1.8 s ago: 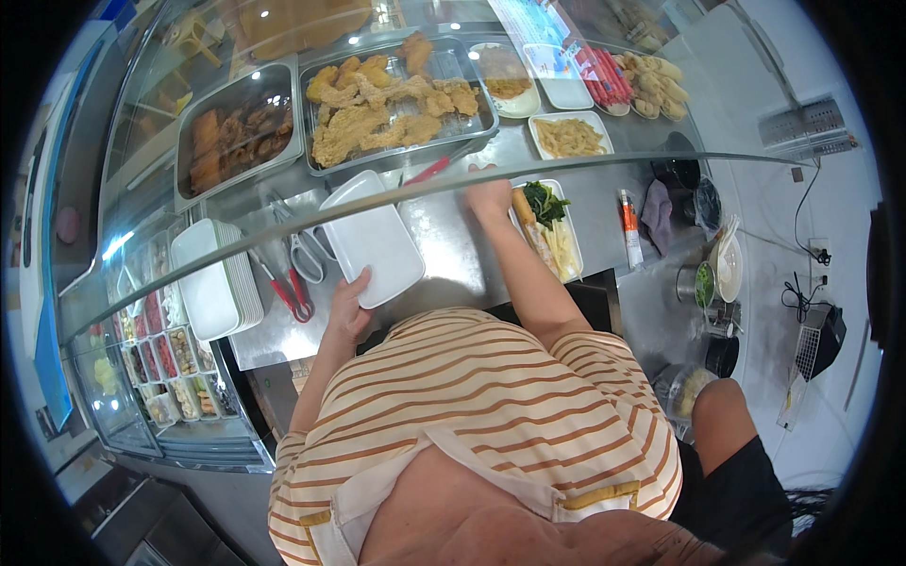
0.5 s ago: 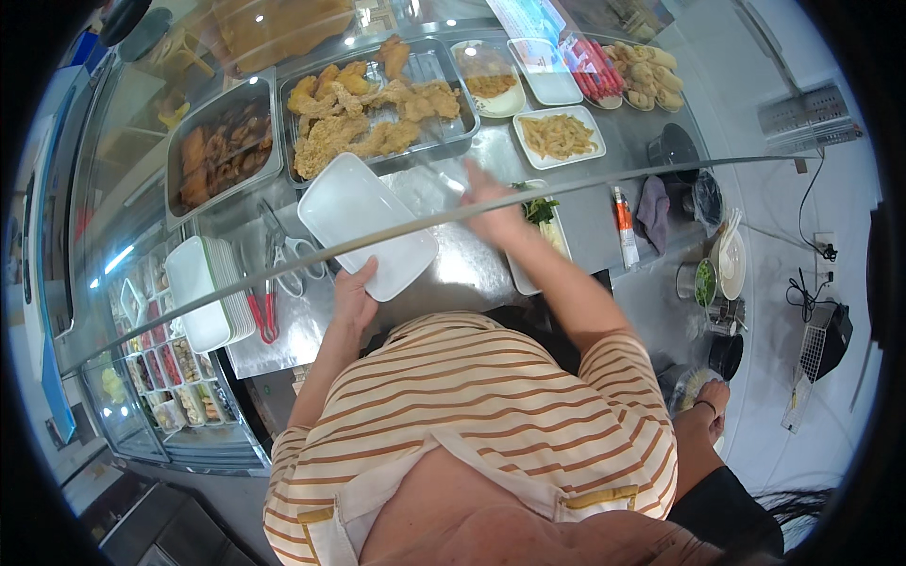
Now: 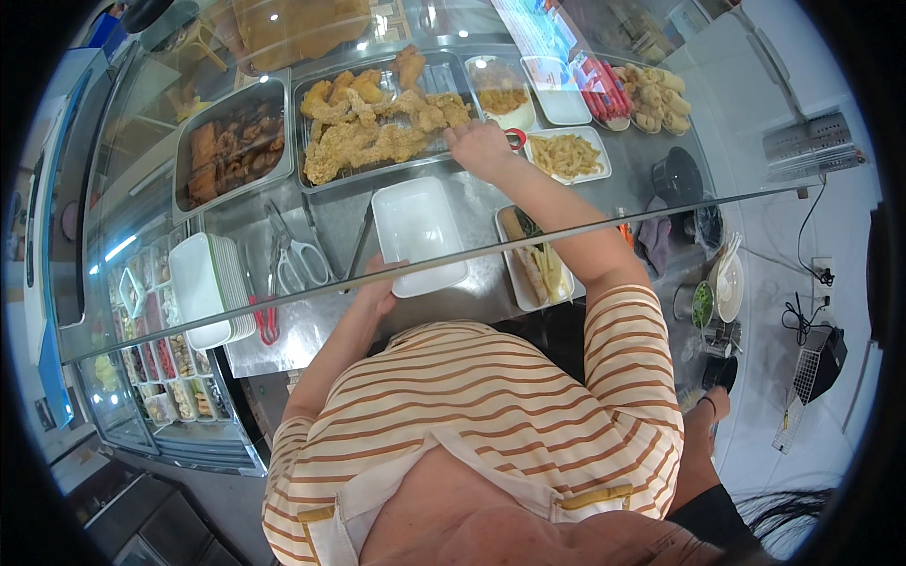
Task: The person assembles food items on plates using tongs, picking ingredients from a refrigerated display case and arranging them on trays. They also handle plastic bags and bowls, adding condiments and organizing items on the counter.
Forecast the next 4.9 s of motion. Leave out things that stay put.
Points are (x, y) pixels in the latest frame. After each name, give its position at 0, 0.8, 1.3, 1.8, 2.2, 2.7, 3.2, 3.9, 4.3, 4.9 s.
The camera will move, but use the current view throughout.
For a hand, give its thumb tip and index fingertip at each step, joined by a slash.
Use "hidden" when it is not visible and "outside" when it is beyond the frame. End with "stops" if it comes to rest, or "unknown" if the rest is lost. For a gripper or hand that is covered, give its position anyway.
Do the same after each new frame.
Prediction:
white rectangular plate: (419, 235) (424, 227) (421, 226) (421, 229) (394, 270) stops
red-handled serving tongs: (460, 140) (458, 208) (462, 137) (468, 222) (458, 223) (473, 147) (451, 242) (435, 215) (415, 234) (435, 226)
long fried chicken piece: (401, 143) (409, 206) (379, 237) stops
small fried chicken piece: (429, 119) (429, 119) (429, 119) (402, 230) stops
left hand: (409, 263)/(411, 246) (414, 254)/(414, 234) (409, 256)/(407, 240) (408, 252)/(403, 236) (395, 252)/(397, 247) (396, 251)/(396, 249) (395, 250)/(396, 250) (348, 276)/(349, 272) (352, 289)/(352, 286) (366, 284)/(366, 281)
right hand: (465, 147)/(459, 137) (474, 220)/(468, 202) (476, 160)/(478, 154) (478, 249)/(487, 234) (476, 249)/(485, 235) (462, 143)/(468, 146) (448, 255)/(464, 242) (437, 237)/(462, 221) (417, 251)/(440, 236) (429, 243)/(451, 238)

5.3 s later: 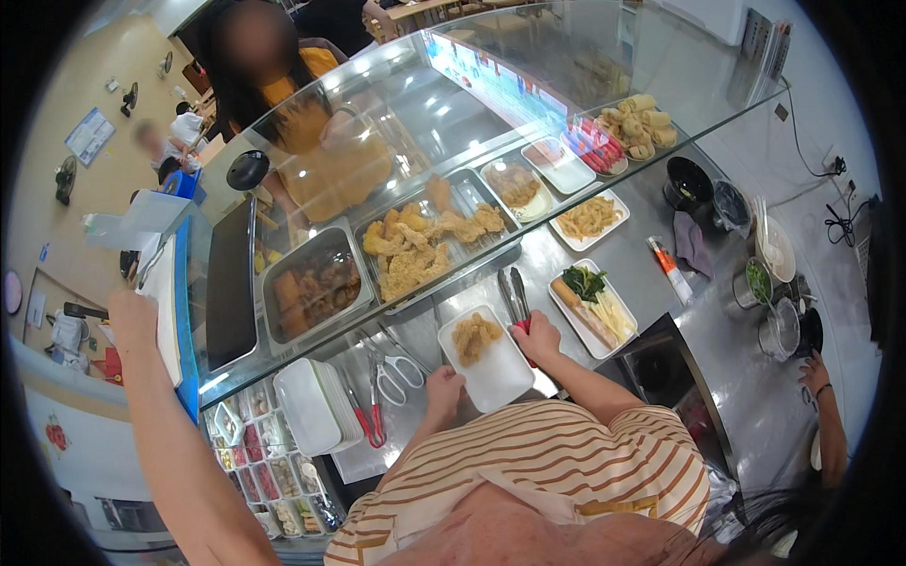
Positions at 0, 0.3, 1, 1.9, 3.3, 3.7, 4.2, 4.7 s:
white rectangular plate: (486, 359) (486, 359) (486, 359) (504, 348) (584, 297) (577, 296) stops
white plate of vegetables and sausage: (593, 308) (593, 308) (593, 308) (588, 309) (616, 302) (614, 299) (614, 297) (611, 292)
left hand: (462, 378)/(461, 374) (463, 377)/(463, 375) (455, 376)/(456, 371) (474, 360)/(477, 354) (556, 311)/(549, 305) (557, 312)/(553, 302) (555, 325)/(548, 316) (552, 324)/(550, 309)
right hand: (514, 328)/(531, 323) (511, 328)/(527, 322) (517, 325)/(535, 314) (624, 316)/(619, 317) (632, 341)/(632, 341) (634, 331)/(634, 323) (641, 328)/(634, 317) (639, 323)/(628, 316)

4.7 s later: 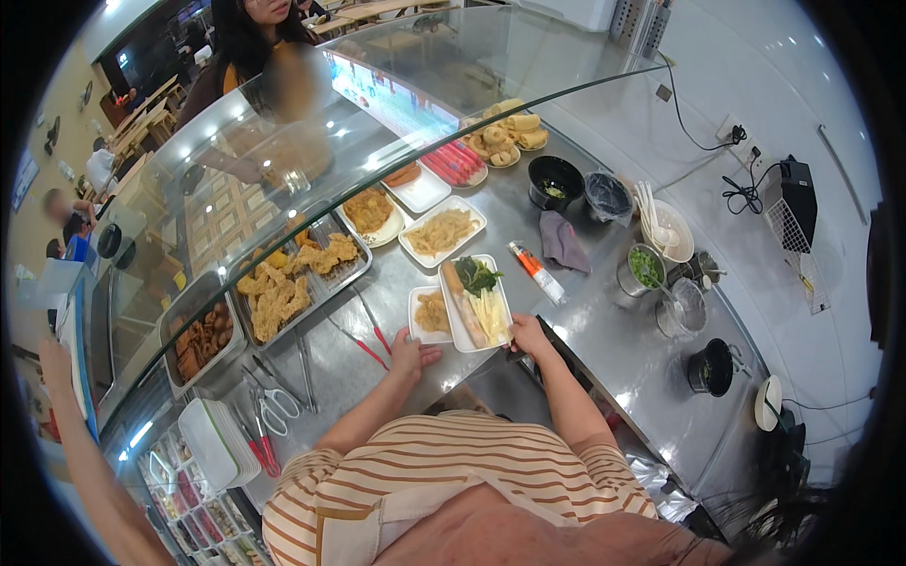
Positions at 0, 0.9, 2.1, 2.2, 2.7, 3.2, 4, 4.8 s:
white rectangular plate: (440, 314) (433, 310) (471, 328) (513, 344) (698, 445) (727, 463) (728, 474) hidden
white plate of vegetables and sausage: (476, 303) (475, 298) (528, 330) (569, 350) (723, 467) (740, 481) (749, 495) hidden
long fried chicken piece: (429, 316) (429, 316) (429, 316) (478, 320) (678, 433) (719, 457) (726, 467) hidden
small fried chicken piece: (437, 303) (437, 303) (437, 303) (469, 313) (661, 415) (704, 448) hidden hidden
left hand: (419, 342)/(416, 327) (413, 336)/(407, 322) (437, 344)/(436, 330) (473, 356)/(476, 341) (662, 443)/(668, 437) (706, 459)/(703, 447) (544, 412)/(545, 416) (329, 397)/(306, 387)
right hand: (511, 329)/(499, 324) (507, 318)/(504, 310) (537, 357)/(533, 342) (568, 377)/(568, 361) (692, 494)/(696, 485) (711, 506)/(712, 501) (594, 473)/(594, 481) (381, 362)/(375, 328)

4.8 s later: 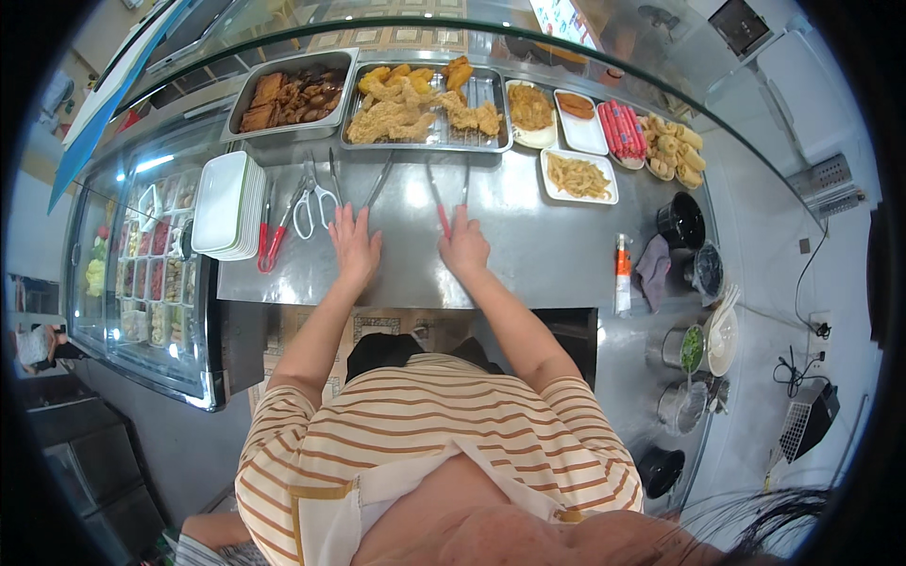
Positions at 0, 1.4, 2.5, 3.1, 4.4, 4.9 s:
red-handled serving tongs: (449, 202) (524, 201) stops
all-steel tongs: (357, 188) (357, 188) (379, 195) (352, 209) (364, 202) (391, 207)
left hand: (374, 233)/(362, 209) (404, 248)/(411, 215) (252, 280)/(230, 279) (234, 236)/(233, 236) (269, 394)/(271, 391) (268, 393)/(268, 393)
right hand: (445, 239)/(465, 207) (443, 257)/(450, 241) (394, 220)/(406, 188) (295, 242)/(296, 214) (381, 221)/(410, 204) (414, 230)/(446, 197)

